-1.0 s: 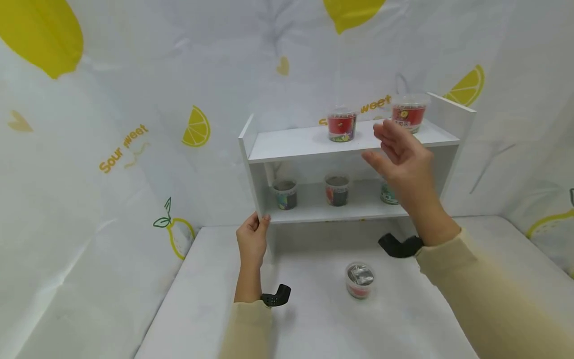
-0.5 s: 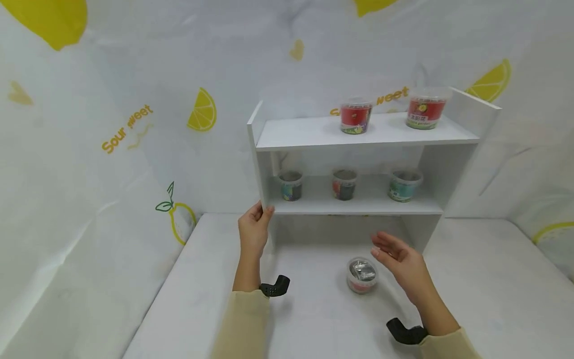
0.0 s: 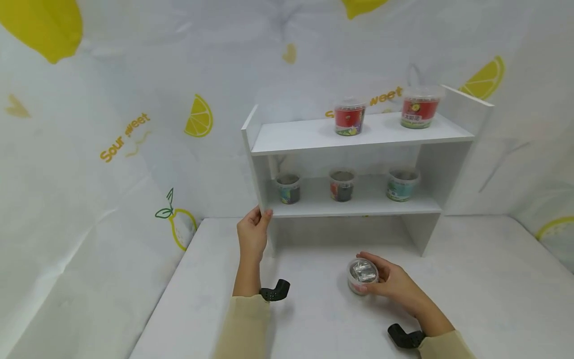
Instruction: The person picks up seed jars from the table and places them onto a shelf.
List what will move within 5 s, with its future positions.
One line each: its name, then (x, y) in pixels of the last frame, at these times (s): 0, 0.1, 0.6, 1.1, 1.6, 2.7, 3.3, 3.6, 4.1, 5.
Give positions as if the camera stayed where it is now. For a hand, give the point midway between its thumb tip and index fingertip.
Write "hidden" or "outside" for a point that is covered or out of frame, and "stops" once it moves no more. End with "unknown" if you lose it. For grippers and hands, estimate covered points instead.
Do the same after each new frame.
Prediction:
clear seed jar with red label: (362, 276) (363, 276) (363, 277) (362, 276) (362, 276) (355, 266) (307, 144) (292, 125) (286, 125) (287, 126)
right hand: (368, 270) (368, 271) (369, 273) (370, 274) (370, 274) (361, 259) (313, 135) (298, 110) (287, 113) unknown

